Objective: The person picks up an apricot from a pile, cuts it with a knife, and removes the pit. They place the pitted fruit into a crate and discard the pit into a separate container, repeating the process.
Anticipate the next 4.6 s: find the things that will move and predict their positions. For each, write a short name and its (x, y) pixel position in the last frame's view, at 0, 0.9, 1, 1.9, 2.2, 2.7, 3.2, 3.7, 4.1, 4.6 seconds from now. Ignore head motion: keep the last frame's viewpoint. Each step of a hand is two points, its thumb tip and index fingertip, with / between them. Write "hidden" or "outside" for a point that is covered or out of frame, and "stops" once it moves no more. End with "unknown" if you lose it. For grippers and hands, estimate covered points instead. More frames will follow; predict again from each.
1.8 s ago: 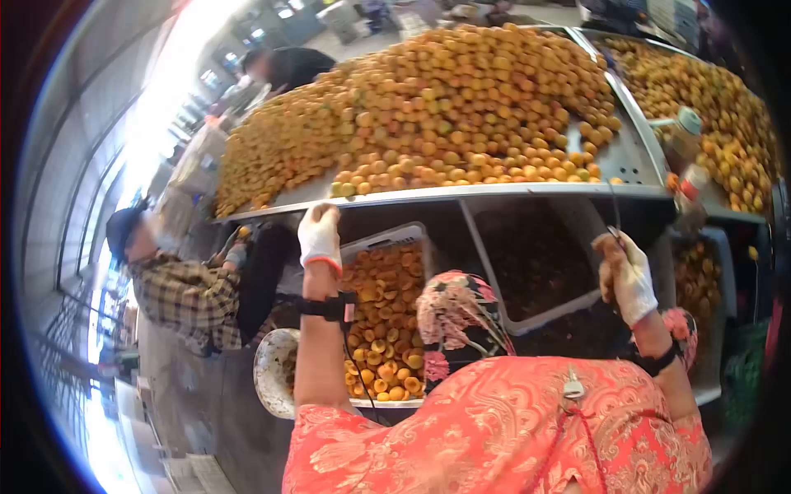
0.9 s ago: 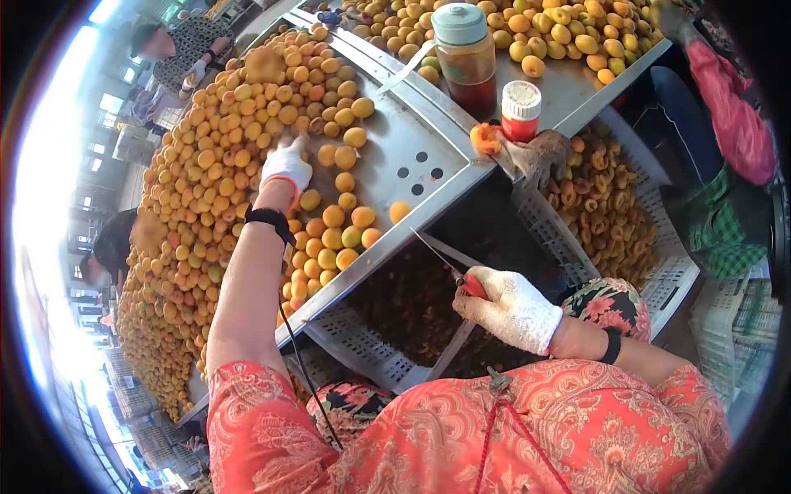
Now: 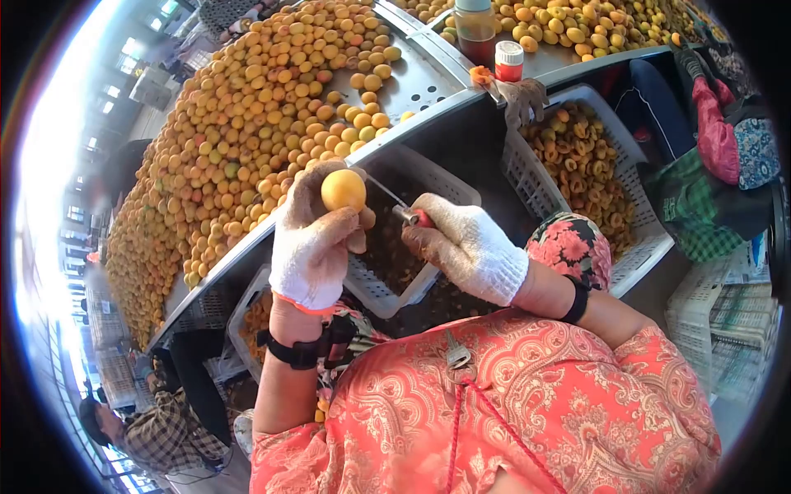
red-handled knife: (407, 212) (380, 274) (379, 272) (379, 265) (383, 257) (377, 229) (381, 235) (361, 241) (279, 367) (206, 382)
orange apricot: (344, 190) (309, 254) (310, 251) (313, 244) (315, 244) (337, 207) (332, 202) (314, 222) (214, 369) (247, 413)
left hand: (356, 219)/(345, 166) (324, 285)/(299, 208) (327, 281)/(301, 209) (331, 277)/(301, 207) (331, 269)/(304, 209) (321, 213)/(352, 187) (333, 217)/(320, 186) (318, 233)/(322, 218) (195, 374)/(222, 359) (259, 437)/(203, 406)
right hand: (409, 234)/(423, 233) (380, 305)/(401, 298) (381, 304)/(399, 296) (378, 298)/(399, 291) (378, 286)/(401, 277) (382, 254)/(391, 235) (379, 265)/(394, 264) (362, 262)/(364, 267) (289, 379)/(291, 370) (217, 400)/(215, 369)

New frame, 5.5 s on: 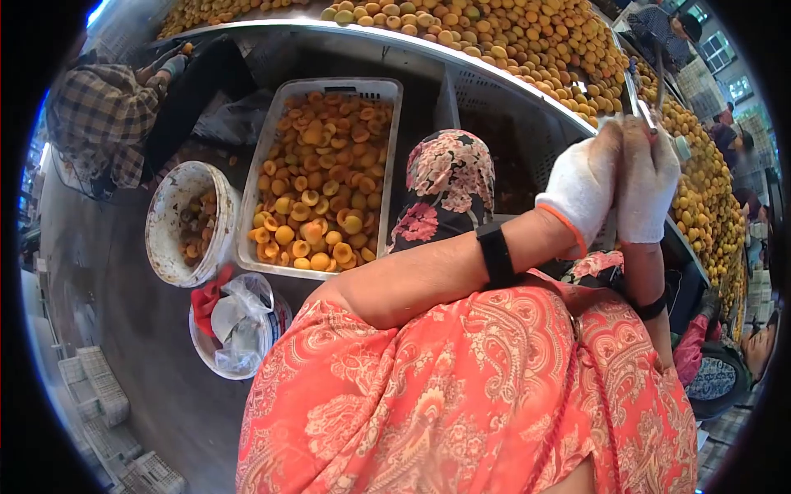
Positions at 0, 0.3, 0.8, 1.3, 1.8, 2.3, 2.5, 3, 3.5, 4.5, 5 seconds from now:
red-handled knife: (651, 114) (625, 128) (670, 158) (654, 157) (658, 161) (627, 172) (623, 168) (594, 160) (634, 148) (602, 170) (611, 170)
orange apricot: hidden hidden (608, 151) (634, 175) (638, 175) (613, 197) (609, 192) (580, 189) (570, 150) hidden hidden
left hand: (617, 125)/(630, 157) (590, 118)/(617, 158) (600, 122)/(614, 157) (645, 196)/(635, 191) (638, 170)/(631, 179) (618, 168)/(613, 193) (611, 166)/(610, 191) (583, 158)/(585, 179) (573, 141)/(563, 144) (575, 54)/(567, 52) (584, 104)/(593, 109)
right hand: (630, 122)/(624, 121) (607, 132)/(617, 139) (667, 150)/(654, 153) (647, 165)/(637, 161) (649, 167)/(638, 163) (623, 197)/(623, 182) (612, 188)/(615, 185) (590, 187)/(594, 174) (614, 150)/(608, 159) (600, 180)/(598, 178) (613, 179)/(606, 181)

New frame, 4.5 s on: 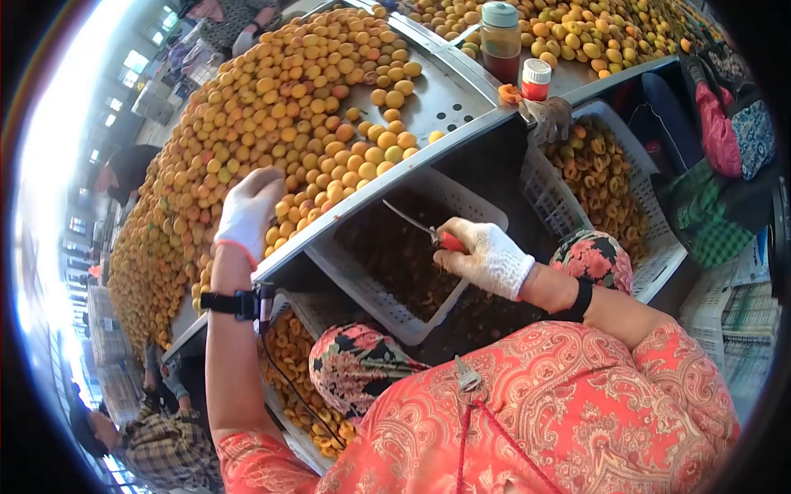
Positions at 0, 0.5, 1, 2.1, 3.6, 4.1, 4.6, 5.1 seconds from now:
red-handled knife: (434, 233) (449, 205) (435, 229) (430, 287) (446, 216) (419, 222) (420, 208) (413, 228)
yellow-orange apricot: hidden (382, 136) (388, 221) (388, 264) (428, 260) hidden hidden hidden
left hand: (279, 181)/(282, 175) (377, 139)/(391, 122) (391, 236)/(390, 197) (367, 267)/(404, 243) (434, 270)/(434, 231) (403, 247)/(413, 218) (411, 250)/(408, 215) (406, 241)/(425, 282)
right hand: (439, 258)/(443, 240) (455, 224)/(458, 219) (444, 255)/(453, 255) (431, 309)/(440, 293) (440, 257)/(445, 236) (422, 251)/(424, 242) (407, 231)/(420, 233) (411, 248)/(434, 245)

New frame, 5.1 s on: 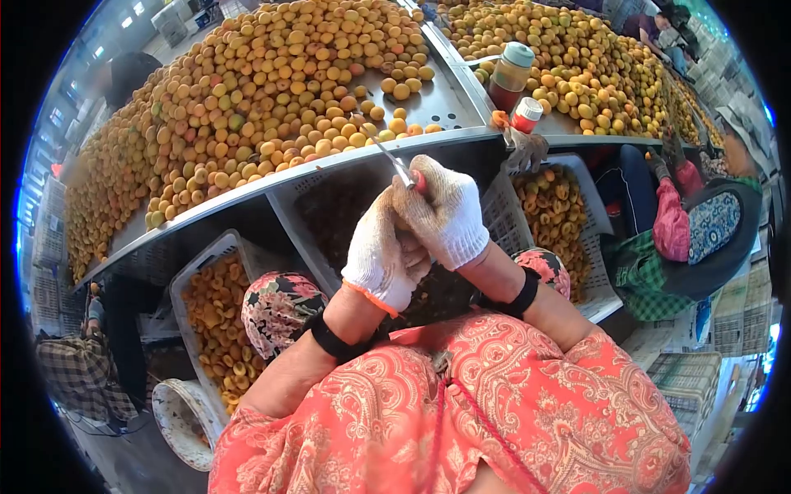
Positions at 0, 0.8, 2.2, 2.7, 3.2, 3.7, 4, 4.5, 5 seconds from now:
red-handled knife: (403, 172) (430, 144) (447, 192) (407, 229) (398, 233) (416, 233) (395, 225) (444, 173) (449, 165)
yellow-orange apricot: hidden hidden (379, 204) (369, 203) (368, 204) (382, 200) (368, 200) (411, 215) (427, 218)
left hand: (390, 185)/(397, 220) (410, 187)/(403, 157) (353, 191)/(393, 208) (375, 204)/(376, 212) (355, 194)/(380, 215) (341, 192)/(393, 195) (358, 199)/(371, 188) (411, 224)/(410, 185) (430, 225)/(427, 233)
right hand: (396, 187)/(414, 191) (412, 157)/(395, 155) (448, 205)/(438, 207) (413, 258)/(412, 268) (403, 256)/(405, 252) (407, 258)/(404, 256) (389, 256)/(395, 257) (431, 198)/(433, 199) (428, 181)/(430, 193)

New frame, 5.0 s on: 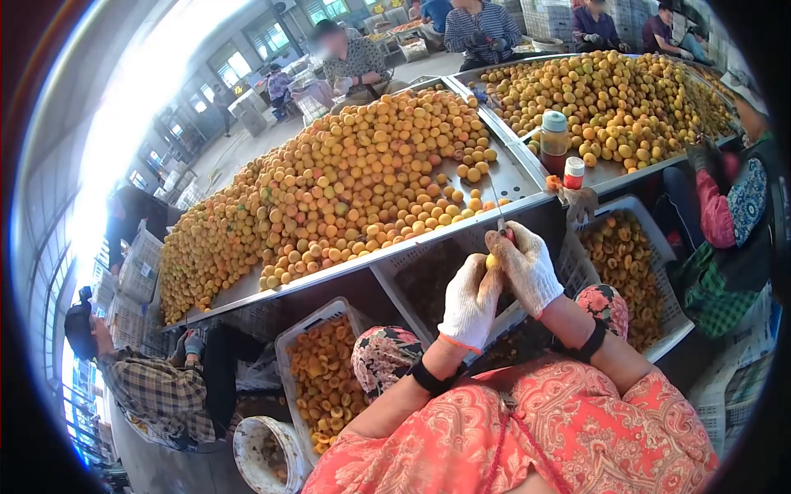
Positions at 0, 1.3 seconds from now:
red-handled knife: (502, 225) (479, 261)
left hand: (495, 266)/(496, 273) (469, 259)/(483, 260)
right hand: (489, 237)/(493, 245) (478, 286)/(478, 260)

